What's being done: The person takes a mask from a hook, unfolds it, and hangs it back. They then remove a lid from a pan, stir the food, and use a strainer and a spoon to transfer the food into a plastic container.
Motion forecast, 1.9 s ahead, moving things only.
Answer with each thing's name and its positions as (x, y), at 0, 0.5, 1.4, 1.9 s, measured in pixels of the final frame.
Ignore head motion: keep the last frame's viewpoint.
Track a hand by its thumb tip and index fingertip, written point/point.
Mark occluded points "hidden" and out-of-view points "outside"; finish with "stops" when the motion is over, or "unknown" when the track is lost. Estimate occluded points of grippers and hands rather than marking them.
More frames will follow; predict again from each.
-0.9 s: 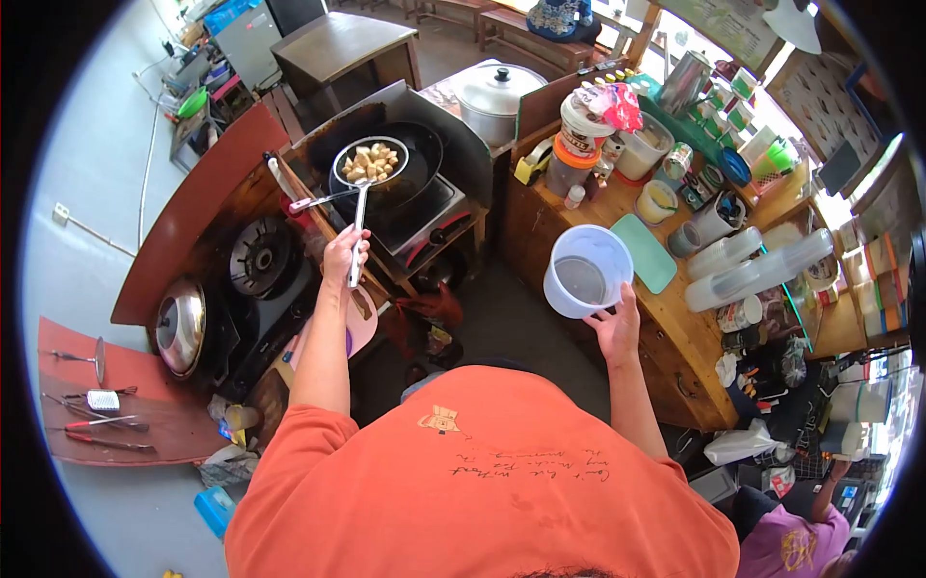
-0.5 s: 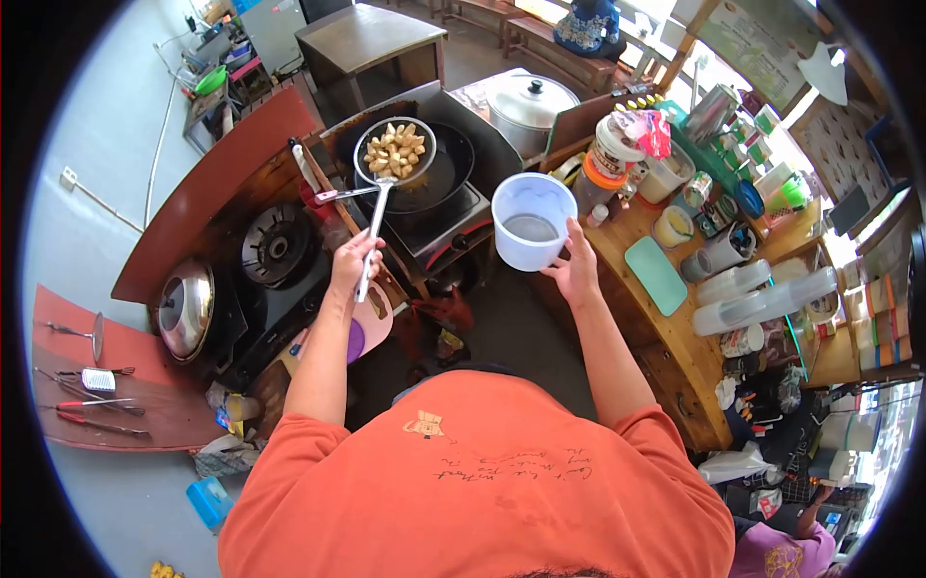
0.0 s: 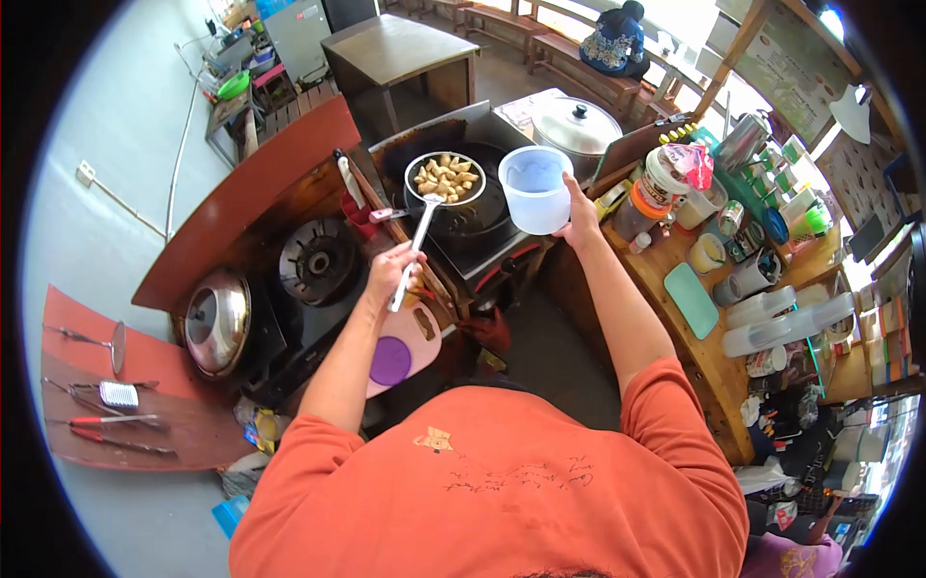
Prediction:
metal strainer with fried food: (444, 181) (439, 169) (438, 158) (442, 158)
left hand: (414, 250)/(423, 244) (401, 240)/(410, 229) (397, 233)/(407, 224) (402, 238)/(411, 230)
right hand: (567, 170)/(561, 184) (543, 170)/(559, 187) (540, 158)/(568, 176) (536, 155)/(566, 171)

